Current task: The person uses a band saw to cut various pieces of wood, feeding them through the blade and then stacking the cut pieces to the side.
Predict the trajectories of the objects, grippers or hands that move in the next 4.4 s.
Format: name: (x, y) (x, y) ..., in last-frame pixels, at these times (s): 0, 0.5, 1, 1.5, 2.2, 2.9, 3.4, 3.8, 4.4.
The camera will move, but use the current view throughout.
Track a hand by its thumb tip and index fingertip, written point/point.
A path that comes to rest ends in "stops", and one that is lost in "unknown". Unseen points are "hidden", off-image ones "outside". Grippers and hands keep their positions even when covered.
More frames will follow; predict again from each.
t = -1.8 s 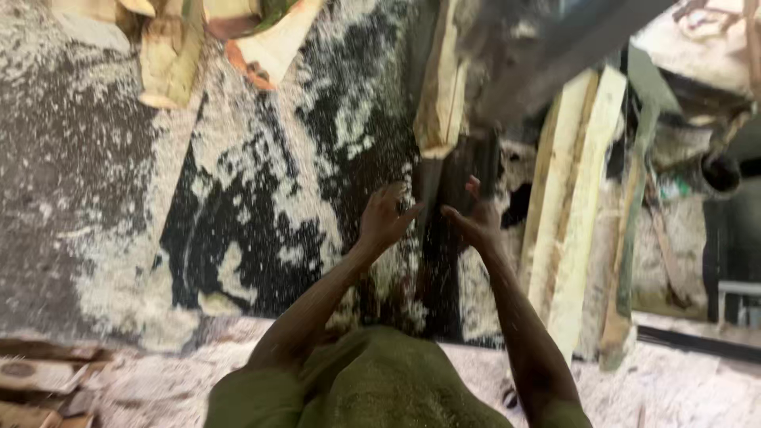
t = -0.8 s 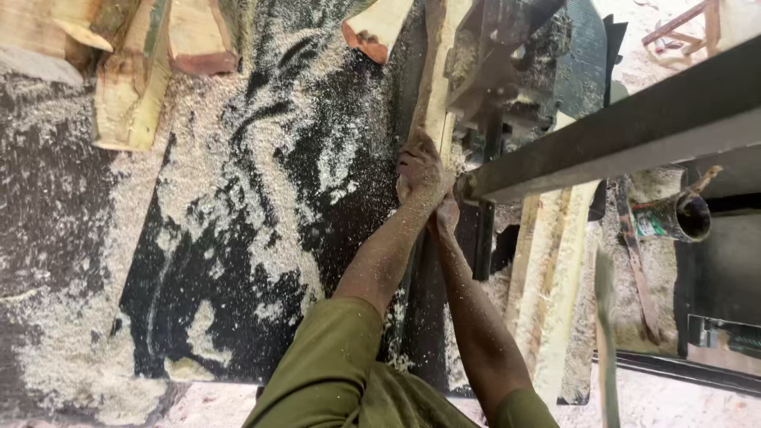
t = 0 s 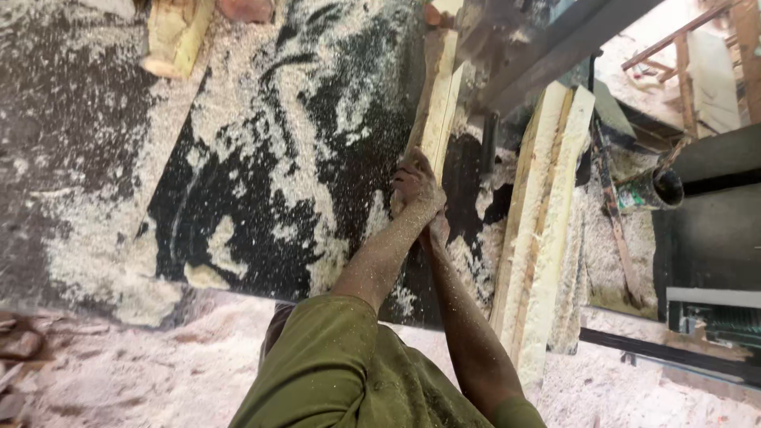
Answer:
pale timber block with bark edge: (430, 131) (421, 149) (363, 261) (325, 104) (308, 42) stops
short pale yellow plank: (447, 133) (437, 147) (400, 263) (413, 268) (566, 152) (537, 208) stops
curved green-barked slab with orange end: (441, 14) (441, 14) (441, 14) (441, 14) (441, 14) (441, 14) (428, 108) (429, 113) (419, 147)
left hand: (427, 180)/(413, 150) (417, 199)/(398, 166) (389, 326)/(370, 305) (350, 148)/(315, 131) (317, 361)/(299, 330) (405, 246)/(387, 217) (446, 198)/(411, 162) (434, 192)/(409, 168) (422, 243)/(396, 213)
right hand: (413, 206)/(431, 201) (402, 229)/(419, 223) (415, 363)/(416, 336) (401, 339)/(442, 306) (523, 219)/(557, 206) (435, 203)/(461, 181) (415, 153)/(451, 149) (416, 161)/(446, 164) (402, 202)/(431, 207)

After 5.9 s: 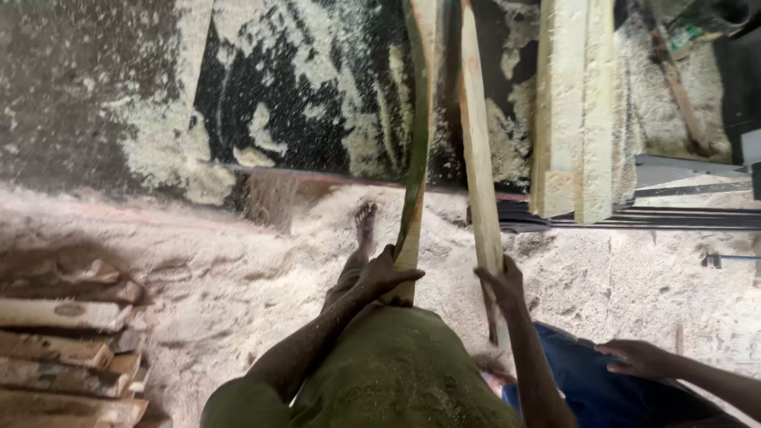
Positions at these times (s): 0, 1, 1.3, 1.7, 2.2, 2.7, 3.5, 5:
pale timber block with bark edge: outside outside outside outside outside outside outside (457, 13)
curved green-barked slab with orange end: (417, 137) (460, 142) (459, 142) (416, 102) outside outside outside hidden
long pale plank with reddish streak: (479, 166) (593, 110) stops
left hand: (421, 274)/(396, 253) (450, 288)/(438, 270) (449, 263)/(436, 254) (446, 262)/(443, 261) outside (399, 5)/outside (478, 47)/(446, 22) (466, 120)/(442, 87)
right hand: (473, 269)/(495, 258) (453, 248)/(473, 220) (452, 287)/(476, 252) (451, 239)/(459, 223) (444, 182)/(462, 156) (451, 174)/(469, 151) (459, 68)/(467, 71) (452, 137)/(460, 137)

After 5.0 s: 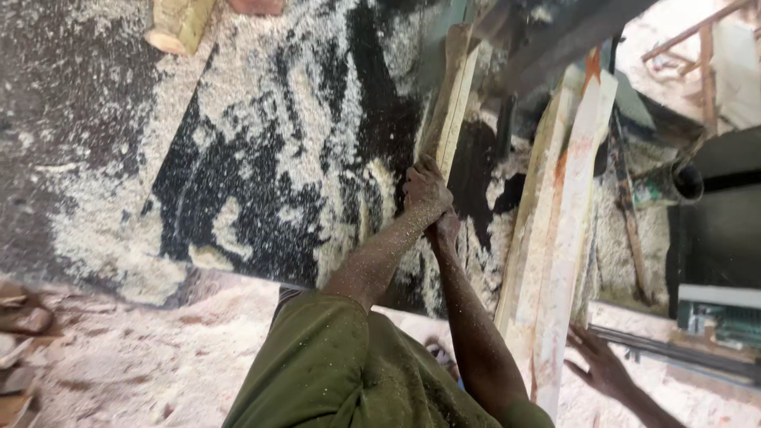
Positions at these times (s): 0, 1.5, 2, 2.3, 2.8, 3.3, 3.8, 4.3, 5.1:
pale timber block with bark edge: (448, 119) (351, 13) (351, 13) (351, 13) hidden hidden hidden hidden hidden
short pale plank: (458, 125) (457, 269) (633, 182) (631, 181) (599, 199) (590, 223) stops
tapered brown wood piece: hidden hidden hidden hidden (466, 84) (466, 84) (447, 101) (439, 98) (435, 142)
tan offcut with orange-brown tip: hidden hidden hidden hidden hidden hidden (457, 113) (453, 110) (448, 140)
left hand: (442, 193)/(422, 157) (330, 165)/(304, 140) (329, 248)/(316, 223) (330, 250)/(315, 226) (329, 249)/(310, 225) (339, 221)/(319, 213) (437, 168)/(412, 146) (450, 139)/(431, 119) (432, 214)/(414, 178)
right hand: (426, 204)/(434, 201) (428, 349)/(461, 318) (582, 255)/(613, 230) (585, 256)/(619, 232) (563, 256)/(591, 246) (448, 270)/(473, 248) (437, 175)/(459, 160) (443, 170)/(447, 170) (418, 232)/(425, 228)

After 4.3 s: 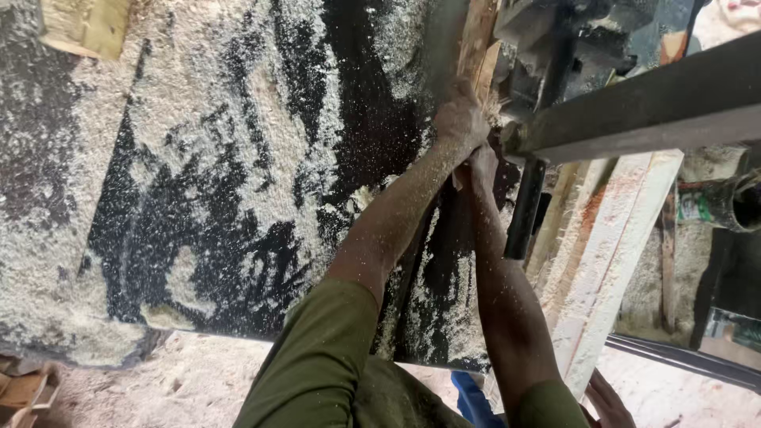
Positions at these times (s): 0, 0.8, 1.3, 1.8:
tapered brown wood piece: (474, 71) (465, 156) (395, 308) (332, 15)
tan offcut with orange-brown tip: (489, 74) (479, 126) (438, 257) (444, 265)
left hand: (481, 117)/(459, 88) (451, 217)/(432, 174) (409, 345)/(395, 311) (365, 65)/(336, 46)
right hand: (467, 146)/(472, 145) (432, 231)/(441, 223) (430, 386)/(437, 360) (414, 369)/(459, 340)

